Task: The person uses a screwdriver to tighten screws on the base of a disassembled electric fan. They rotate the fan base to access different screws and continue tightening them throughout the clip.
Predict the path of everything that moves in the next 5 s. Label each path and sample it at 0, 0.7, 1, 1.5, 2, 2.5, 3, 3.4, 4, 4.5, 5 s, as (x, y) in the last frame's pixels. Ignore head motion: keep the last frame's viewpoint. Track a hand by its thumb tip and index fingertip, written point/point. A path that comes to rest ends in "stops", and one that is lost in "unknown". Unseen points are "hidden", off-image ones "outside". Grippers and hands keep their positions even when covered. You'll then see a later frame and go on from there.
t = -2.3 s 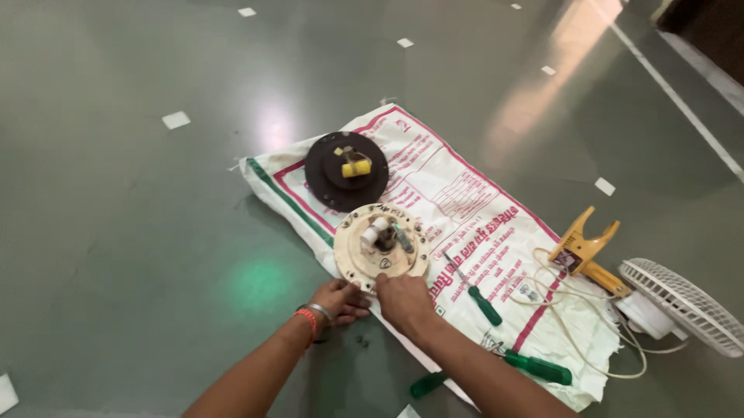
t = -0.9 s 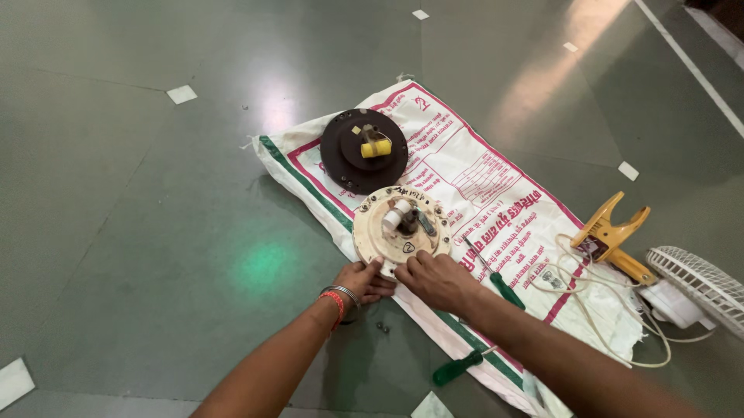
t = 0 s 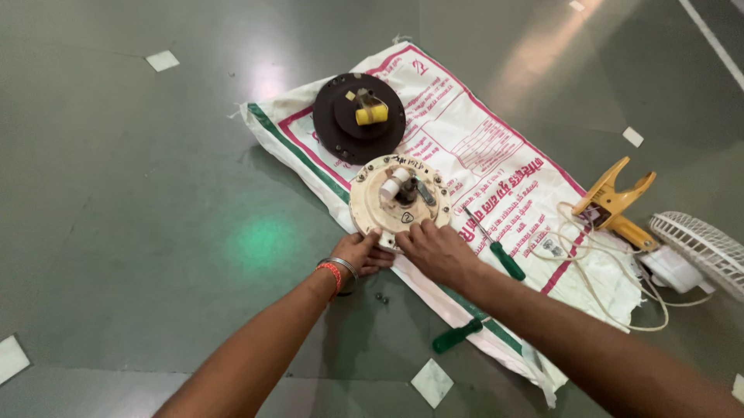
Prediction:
green-handled screwdriver: (473, 326) (473, 326) (473, 326) (473, 326) (473, 326) (473, 326) (473, 326) (473, 326) (473, 326) (478, 332) (483, 230)
right hand: (415, 250)/(414, 238) (408, 253)/(412, 246) (415, 250)/(411, 240) (414, 257)/(412, 244) (413, 252)/(412, 244) (412, 255)/(409, 245) (410, 251)/(411, 242) (412, 251)/(407, 242) (411, 253)/(419, 244) (448, 368)/(448, 342) (491, 242)/(492, 217)

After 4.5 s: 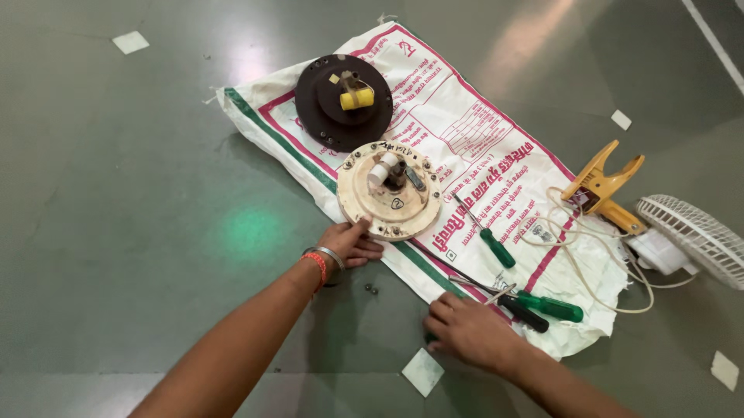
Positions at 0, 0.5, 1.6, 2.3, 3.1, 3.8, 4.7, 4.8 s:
green-handled screwdriver: (465, 318) (467, 216) (421, 188) (425, 180) (424, 189) (416, 203) (418, 226) (418, 228)
right hand: (434, 354)/(435, 329) (478, 229)/(480, 203) (453, 177)/(456, 158) (448, 179)/(446, 149) (433, 197)/(436, 169) (409, 198)/(436, 191) (440, 215)/(450, 219) (445, 217)/(455, 223)

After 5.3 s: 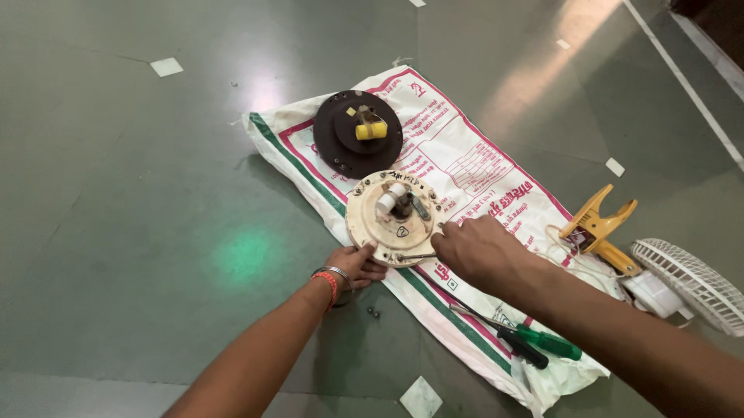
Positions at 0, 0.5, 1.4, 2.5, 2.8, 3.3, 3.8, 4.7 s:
green-handled screwdriver: (431, 254) (399, 260) (417, 255) (408, 257) (409, 262) (411, 254) (412, 264) (413, 261)
right hand: (450, 250)/(454, 246) (419, 251)/(425, 252) (439, 247)/(441, 242) (436, 252)/(434, 244) (426, 258)/(440, 258) (422, 242)/(422, 236) (430, 259)/(440, 260) (432, 257)/(443, 259)

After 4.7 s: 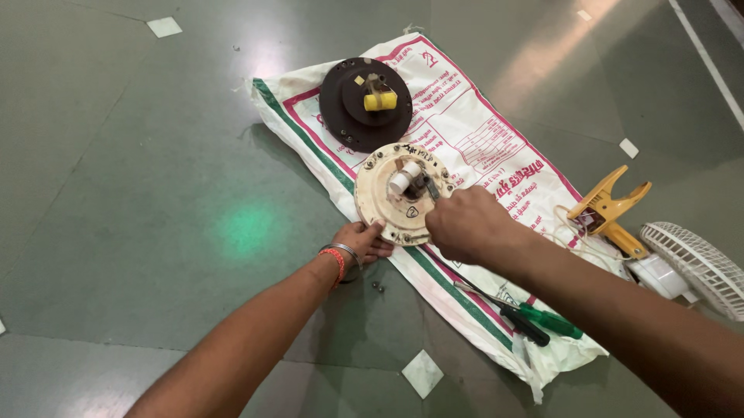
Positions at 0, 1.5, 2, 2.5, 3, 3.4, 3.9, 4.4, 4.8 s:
right hand: (445, 232)/(456, 234) (449, 226)/(440, 214) (447, 230)/(469, 223) (444, 227)/(445, 219) (436, 234)/(457, 224) (458, 228)/(447, 218) (440, 217)/(454, 221) (445, 233)/(440, 221) (434, 237)/(445, 240)

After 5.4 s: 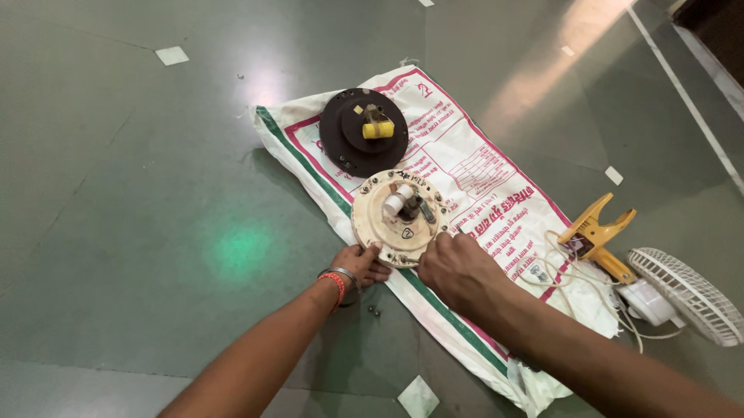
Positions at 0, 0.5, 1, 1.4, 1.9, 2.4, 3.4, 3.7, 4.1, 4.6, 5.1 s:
green-handled screwdriver: (416, 262) (428, 252) (420, 256) (418, 257) (427, 259) (413, 261) (414, 258) (417, 259) (420, 261) (426, 258) (414, 259)
right hand: (437, 269)/(445, 268) (438, 253)/(457, 250) (437, 247)/(438, 243) (433, 254)/(448, 255) (447, 256)/(438, 242) (433, 256)/(446, 261) (429, 245)/(439, 254) (435, 255)/(437, 250) (437, 258)/(449, 263) (446, 259)/(446, 252) (432, 259)/(445, 265)

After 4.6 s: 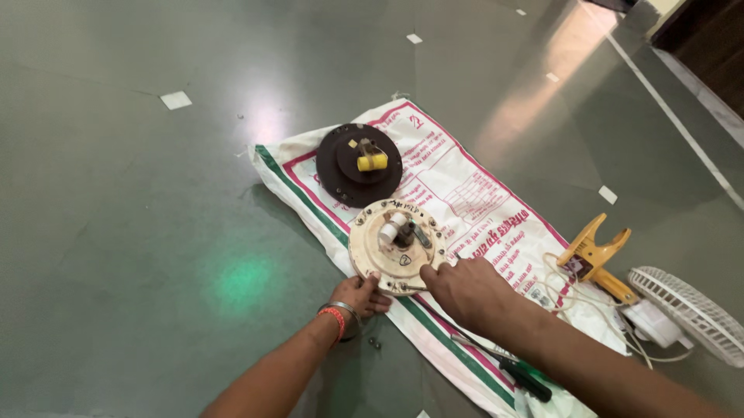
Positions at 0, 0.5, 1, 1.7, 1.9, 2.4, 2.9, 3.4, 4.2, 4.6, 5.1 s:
green-handled screwdriver: (424, 289) (412, 291) (428, 286) (430, 287) (444, 289) (430, 302) (450, 269) (435, 276) (420, 284) (412, 288) (416, 283)
right hand: (444, 290)/(444, 282) (430, 290)/(443, 296) (444, 284)/(441, 270) (437, 288)/(458, 290) (444, 286)/(468, 299) (445, 286)/(448, 287) (461, 273)/(465, 265) (453, 273)/(455, 271) (441, 281)/(445, 283) (431, 278)/(435, 282) (428, 272)/(432, 270)

